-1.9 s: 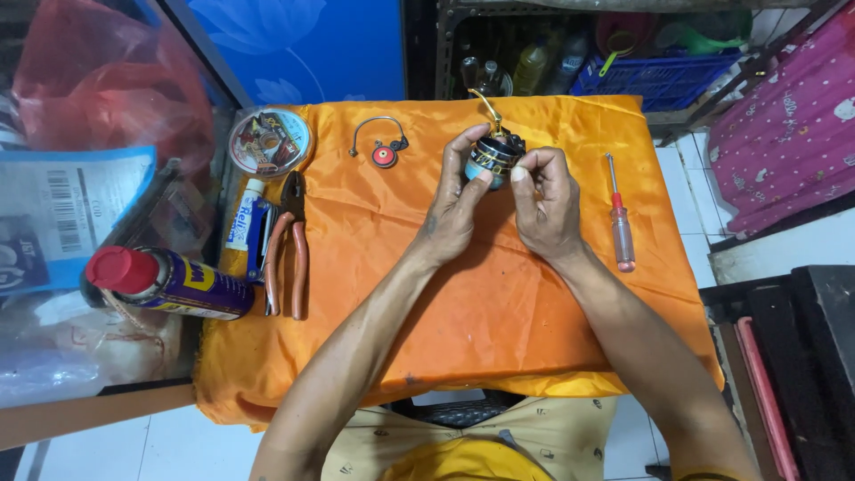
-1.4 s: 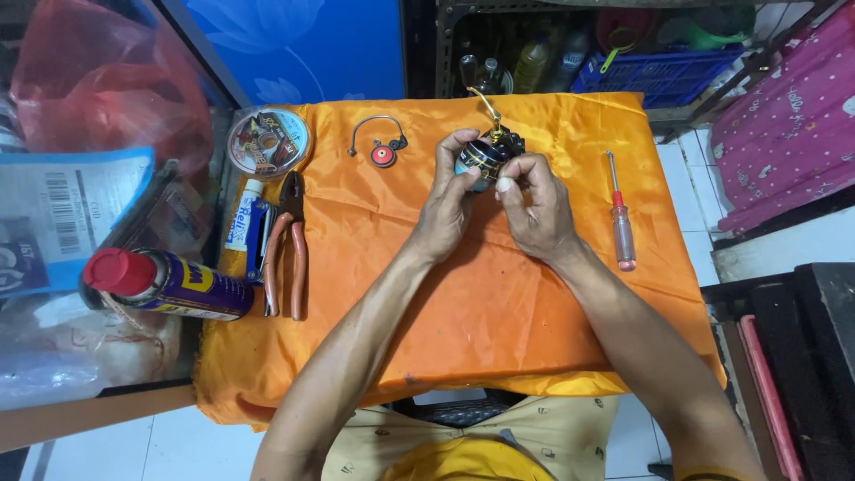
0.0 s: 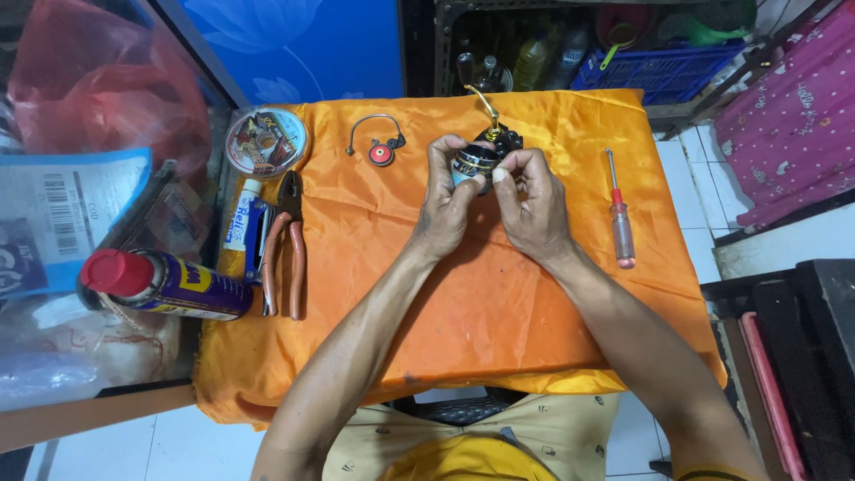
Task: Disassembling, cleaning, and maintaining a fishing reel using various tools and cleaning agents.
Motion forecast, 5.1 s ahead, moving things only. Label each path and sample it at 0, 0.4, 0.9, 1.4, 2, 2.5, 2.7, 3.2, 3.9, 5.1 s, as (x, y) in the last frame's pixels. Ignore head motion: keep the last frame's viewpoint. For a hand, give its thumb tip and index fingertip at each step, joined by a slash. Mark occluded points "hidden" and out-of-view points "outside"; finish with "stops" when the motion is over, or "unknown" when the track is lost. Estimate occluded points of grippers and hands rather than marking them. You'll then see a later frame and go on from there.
left hand: (481, 180)/(467, 147) (478, 181)/(464, 146) (470, 185)/(455, 149) (461, 174)/(446, 149) (465, 184)/(460, 150) (472, 183)/(462, 151) (469, 182)/(459, 150) (476, 189)/(469, 149) (476, 188)/(469, 151) (458, 177)/(449, 151)
right hand: (500, 171)/(503, 168) (496, 176)/(498, 174) (488, 181)/(491, 177) (481, 190)/(482, 187) (503, 176)/(503, 174) (498, 177)/(501, 176) (497, 179)/(498, 178) (498, 181)/(503, 179) (497, 182)/(501, 180) (484, 188)/(486, 186)

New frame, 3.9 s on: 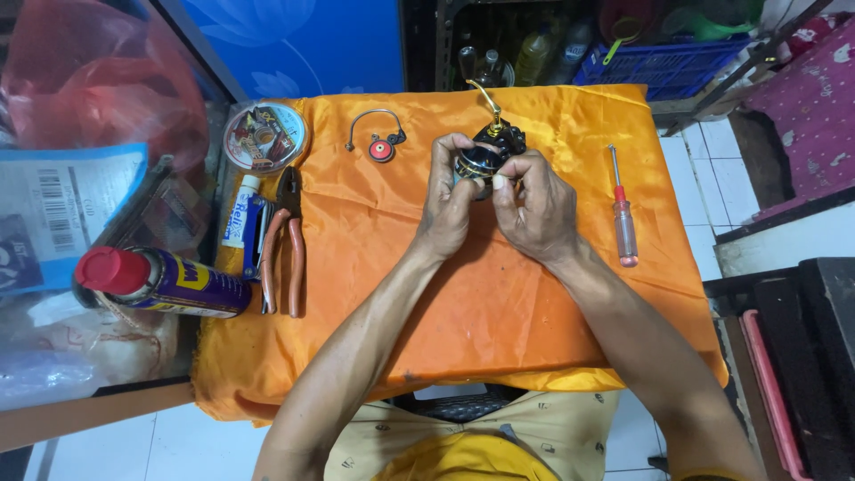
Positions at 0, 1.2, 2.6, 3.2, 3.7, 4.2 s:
left hand: (478, 184)/(471, 147) (461, 173)/(451, 146) (461, 167)/(467, 142) (449, 163)/(460, 140) (447, 158)/(462, 135) (476, 174)/(468, 136)
right hand: (501, 178)/(504, 176) (486, 184)/(489, 183) (478, 197)/(484, 180) stops

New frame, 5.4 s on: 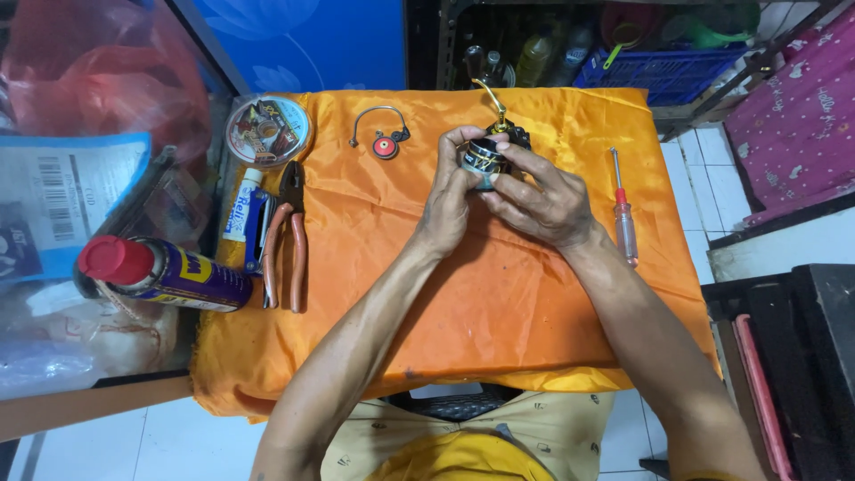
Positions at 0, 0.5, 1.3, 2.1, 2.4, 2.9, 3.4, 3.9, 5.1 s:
black and gold reel spool with blue line: (484, 162) (492, 159) (476, 176) (480, 179) (472, 178) (450, 161) (459, 161) (455, 166) (477, 176)
left hand: (478, 175)/(480, 133) (475, 154)/(474, 113) (455, 145)/(506, 134) (461, 145)/(511, 134) (453, 144)/(509, 144) (425, 137)/(482, 133) (434, 135)/(482, 128) (435, 138)/(479, 127) (453, 148)/(485, 141)
right hand: (488, 190)/(489, 180) (492, 188)/(501, 170) (469, 219)/(511, 161) (470, 204)/(472, 182) (476, 218)/(489, 184) (479, 211)/(487, 177) (470, 209)/(480, 173) (469, 210)/(477, 172) (470, 207)/(488, 152)

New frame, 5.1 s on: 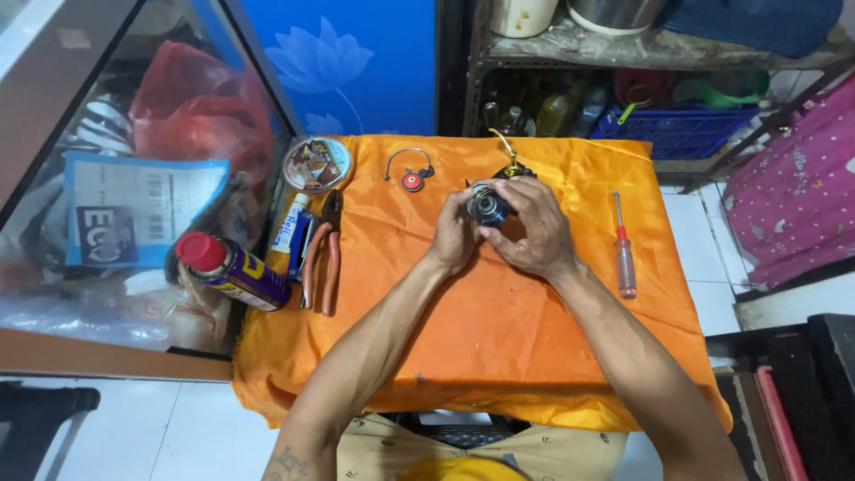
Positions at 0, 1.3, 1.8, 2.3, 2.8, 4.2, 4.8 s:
black and gold reel spool with blue line: (488, 206) (494, 207) (475, 200) (466, 197) (493, 194) (489, 199) (459, 200)
left hand: (469, 183)/(497, 178) (477, 185)/(502, 181) (457, 173)/(496, 181) (445, 173)/(494, 182) (471, 180)/(498, 178) (479, 183)/(485, 203) (439, 178)/(459, 192)
right hand: (479, 230)/(496, 185) (481, 228)/(506, 177) (481, 231)/(498, 194) (479, 232)/(500, 188) (491, 215)/(505, 178) (484, 223)/(490, 208) (484, 234)/(451, 209)

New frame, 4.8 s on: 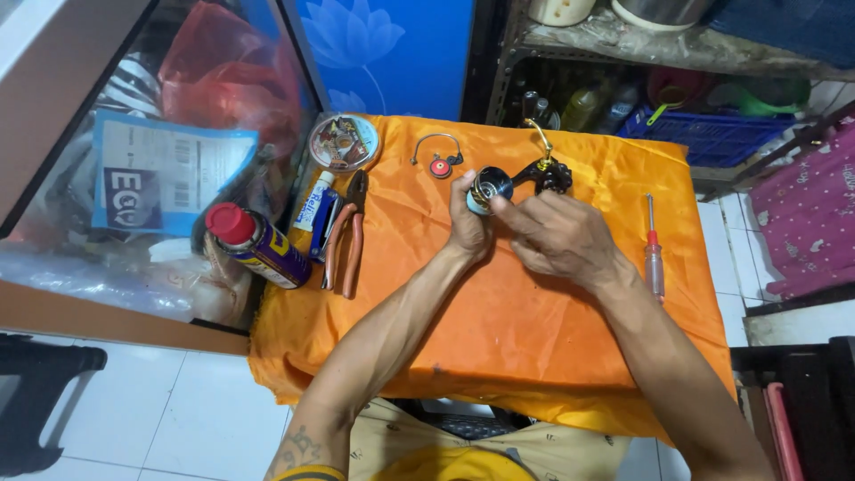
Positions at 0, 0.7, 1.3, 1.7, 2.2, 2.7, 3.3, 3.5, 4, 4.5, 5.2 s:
black and gold reel spool with blue line: (489, 191) (493, 195) (493, 195) (495, 194) (511, 203) (518, 193) (504, 189) (502, 192) (524, 188) (534, 184) (534, 186)
left hand: (471, 166)/(490, 182) (474, 173)/(498, 193) (476, 172)/(501, 188) (479, 171)/(504, 184) (497, 178)/(514, 189) (487, 165)/(529, 181) (476, 168)/(515, 187) (470, 162)/(530, 185) (494, 159)/(536, 175) (511, 175)/(527, 171) (511, 170)/(539, 180)
right hand: (518, 229)/(489, 200) (549, 201)/(519, 185) (526, 263)/(507, 236) (532, 208)/(535, 202) (523, 216)/(536, 193) (527, 212)/(538, 187) (516, 219)/(523, 191) (510, 222)/(519, 191) (517, 217)/(542, 169) (533, 205)/(547, 167) (516, 214)/(546, 161)

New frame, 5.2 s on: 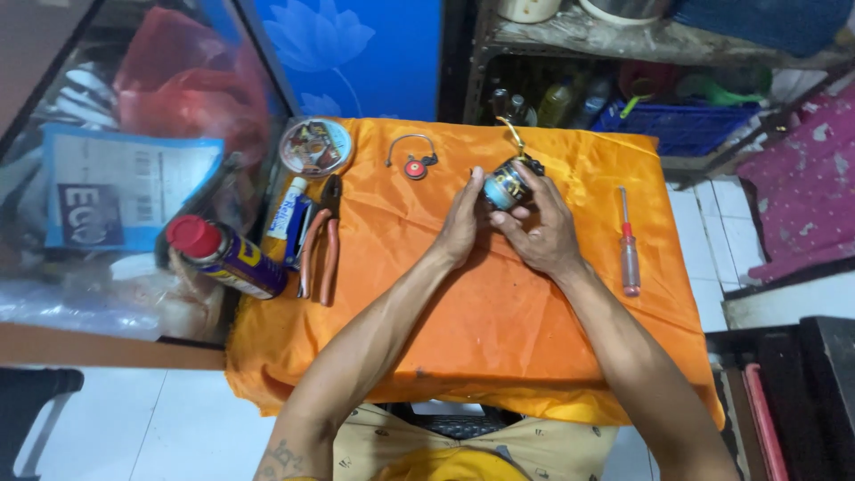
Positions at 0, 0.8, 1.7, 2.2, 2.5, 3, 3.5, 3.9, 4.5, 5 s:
black and gold reel spool with blue line: (508, 184) (492, 177) (501, 184) (520, 197) (523, 191) (527, 212) (520, 213) (530, 199) (486, 193) (532, 198)
left hand: (483, 169)/(513, 178) (479, 166)/(493, 166) (491, 173)/(504, 167) (528, 212)/(524, 164) (516, 194)/(521, 164) (516, 182)/(529, 229) (505, 190)/(526, 204) (505, 192)/(527, 195) (462, 177)/(494, 189) (519, 195)/(530, 182)
right hand: (492, 213)/(518, 159) (494, 213)/(519, 162) (496, 213)/(521, 159) (508, 214)/(549, 181) (504, 209)/(550, 182) (498, 229)/(540, 188) (496, 231)/(530, 186) (517, 212)/(543, 173) (498, 235)/(466, 195) (552, 214)/(571, 214)

